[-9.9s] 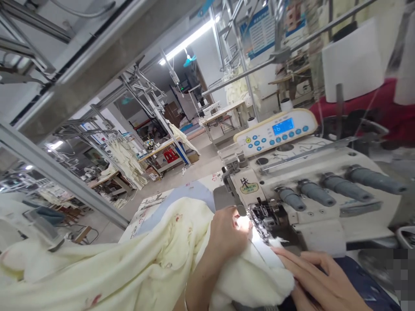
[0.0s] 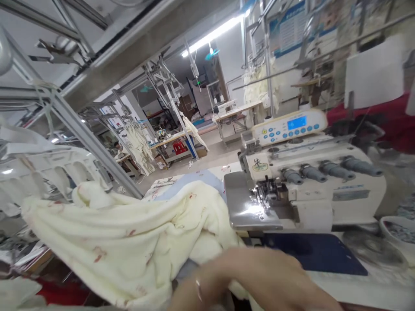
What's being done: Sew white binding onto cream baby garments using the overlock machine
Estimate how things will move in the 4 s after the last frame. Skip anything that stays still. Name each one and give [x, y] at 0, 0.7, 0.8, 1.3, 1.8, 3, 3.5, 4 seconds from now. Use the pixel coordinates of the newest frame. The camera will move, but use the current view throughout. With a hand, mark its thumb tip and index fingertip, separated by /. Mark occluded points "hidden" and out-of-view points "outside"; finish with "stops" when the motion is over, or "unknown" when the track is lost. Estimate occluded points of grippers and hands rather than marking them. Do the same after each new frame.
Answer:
cream printed baby garment: hidden [145, 235] [143, 236] [145, 238] [144, 232] [155, 226] [180, 208] [204, 202]

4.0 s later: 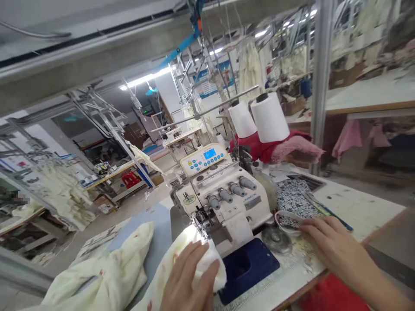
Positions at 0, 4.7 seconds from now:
cream printed baby garment: [126, 272] [136, 249]
left hand: [198, 274]/[215, 265] [184, 259]/[178, 264]
right hand: [308, 232]/[299, 231] [216, 272]/[211, 257]

